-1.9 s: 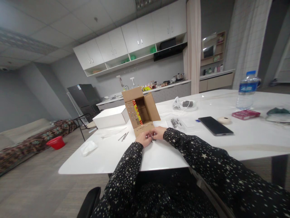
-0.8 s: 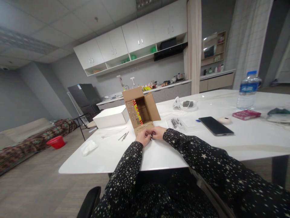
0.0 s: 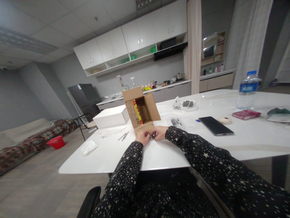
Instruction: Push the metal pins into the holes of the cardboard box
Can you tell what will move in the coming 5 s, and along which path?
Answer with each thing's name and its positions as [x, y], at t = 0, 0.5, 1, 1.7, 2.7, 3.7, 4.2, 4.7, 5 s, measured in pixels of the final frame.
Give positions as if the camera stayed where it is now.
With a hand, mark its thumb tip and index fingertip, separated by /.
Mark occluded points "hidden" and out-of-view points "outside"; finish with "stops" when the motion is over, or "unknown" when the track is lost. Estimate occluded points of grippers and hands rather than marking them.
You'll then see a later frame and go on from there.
thin metal pin: hidden hidden hidden hidden [146, 131] [146, 126] stops
left hand: [148, 135]/[150, 135] [148, 135]/[150, 135] [148, 137]/[150, 135] [149, 137]/[150, 135] [147, 133]/[146, 132] [146, 128]/[146, 127] [146, 127]/[147, 125] stops
right hand: [156, 139]/[151, 138] [155, 139]/[151, 138] [157, 138]/[150, 137] [156, 139]/[150, 137] [155, 131]/[154, 130] stops

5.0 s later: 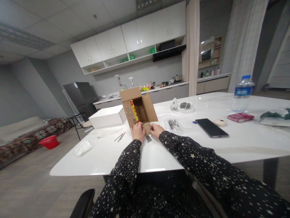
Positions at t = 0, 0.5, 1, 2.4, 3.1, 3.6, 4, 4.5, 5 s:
left hand: [143, 128]/[144, 126] [143, 128]/[144, 125] [144, 128]/[145, 124] [140, 125]/[141, 121] [140, 139]/[143, 135] [144, 142]/[148, 138] [145, 143]/[149, 140] [144, 144]/[149, 141] [147, 142]/[150, 140]

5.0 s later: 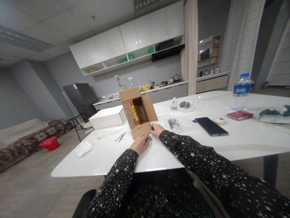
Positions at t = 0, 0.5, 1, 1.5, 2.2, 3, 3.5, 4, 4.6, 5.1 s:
thin metal pin: [147, 140] [144, 136] [142, 126] [144, 125] hidden hidden hidden hidden [145, 122] hidden
left hand: [147, 142]/[150, 140] [146, 136]/[147, 134] [142, 128]/[143, 125] [143, 128]/[144, 126] [145, 128]/[146, 126] [144, 128]/[146, 126] [145, 127]/[146, 125] [144, 126]/[146, 124] [144, 124]/[145, 122] [140, 126]/[142, 124]

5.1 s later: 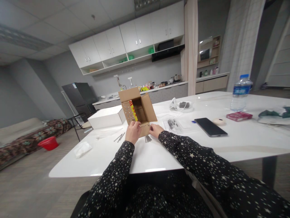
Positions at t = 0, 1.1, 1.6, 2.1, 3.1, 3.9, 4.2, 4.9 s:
thin metal pin: hidden hidden hidden [145, 141] [141, 128] [145, 125] [145, 124] [147, 123]
left hand: [139, 127]/[141, 124] [142, 140]/[146, 139] [143, 142]/[147, 141] [144, 143]/[147, 141] [142, 130]/[143, 128] [144, 127]/[144, 126] [144, 126]/[145, 126] [146, 124]/[146, 124]

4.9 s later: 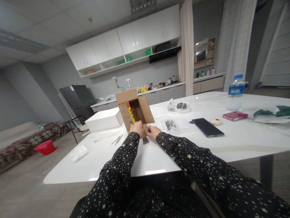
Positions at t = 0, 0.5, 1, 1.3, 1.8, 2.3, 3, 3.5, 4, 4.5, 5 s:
left hand: [143, 126]/[142, 127] [143, 123]/[142, 123] [139, 137]/[141, 137] [138, 143]/[140, 143] [141, 147]/[142, 146] [142, 147]/[144, 146] [142, 147]/[145, 145] [142, 147]/[144, 145] [142, 147]/[144, 145] [143, 146]/[144, 145] [145, 145]/[144, 144]

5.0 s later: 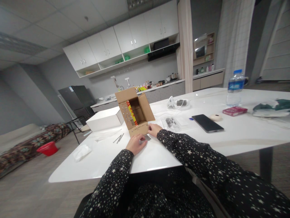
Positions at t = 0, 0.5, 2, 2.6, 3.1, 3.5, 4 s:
left hand: [146, 142]/[145, 141] [146, 141]/[145, 140] [149, 139]/[147, 138] stops

